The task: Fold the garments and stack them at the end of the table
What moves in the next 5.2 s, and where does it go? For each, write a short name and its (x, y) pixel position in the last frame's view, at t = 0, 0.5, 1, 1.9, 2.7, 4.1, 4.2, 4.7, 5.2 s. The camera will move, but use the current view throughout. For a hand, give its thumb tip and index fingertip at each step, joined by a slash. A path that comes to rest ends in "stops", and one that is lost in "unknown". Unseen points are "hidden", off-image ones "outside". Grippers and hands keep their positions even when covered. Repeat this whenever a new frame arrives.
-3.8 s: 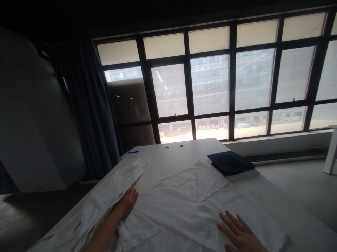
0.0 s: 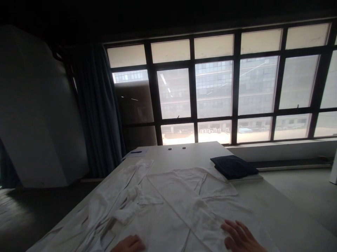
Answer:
white shirt: (187, 209) (187, 212) (188, 204) (187, 203) (188, 203) stops
right hand: (234, 244)/(227, 243) (264, 234)/(260, 230) (241, 198)/(240, 199) (240, 201)/(241, 205) (242, 202)/(244, 207) (243, 199)/(240, 200) (243, 199)/(240, 201) (242, 200)/(238, 199) (243, 201)/(237, 200)

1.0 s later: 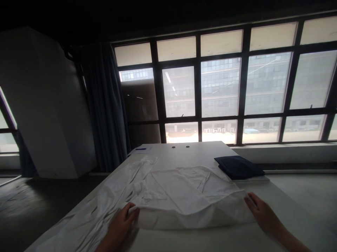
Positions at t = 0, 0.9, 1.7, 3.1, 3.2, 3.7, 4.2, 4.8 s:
left hand: (138, 207)/(135, 209) (137, 203)/(137, 207) (138, 205)/(139, 202) (173, 196)/(172, 201) (173, 196)/(172, 201) (174, 196)/(172, 198) (189, 221)/(190, 200) (190, 225)/(190, 200)
right hand: (245, 198)/(244, 199) (244, 201)/(245, 205) (246, 202)/(248, 207) (247, 199)/(244, 201) (247, 199)/(244, 201) (247, 201)/(242, 199) (248, 201)/(241, 200) (223, 212)/(217, 200)

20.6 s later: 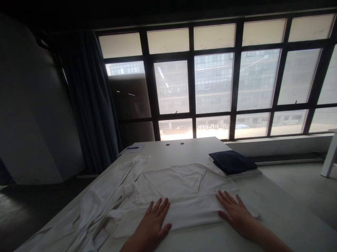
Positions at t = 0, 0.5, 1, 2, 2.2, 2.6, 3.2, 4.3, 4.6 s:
white shirt: (186, 197) (186, 197) (186, 197) (186, 197) (186, 197) (186, 197) (186, 197) (188, 223) (189, 221)
left hand: (170, 226)/(171, 203) (170, 226)/(171, 203) (170, 226)/(171, 203) (170, 225)/(177, 211) unknown
right hand: (220, 213)/(216, 195) (222, 209)/(217, 197) (225, 210)/(224, 191) (218, 219)/(210, 202) unknown

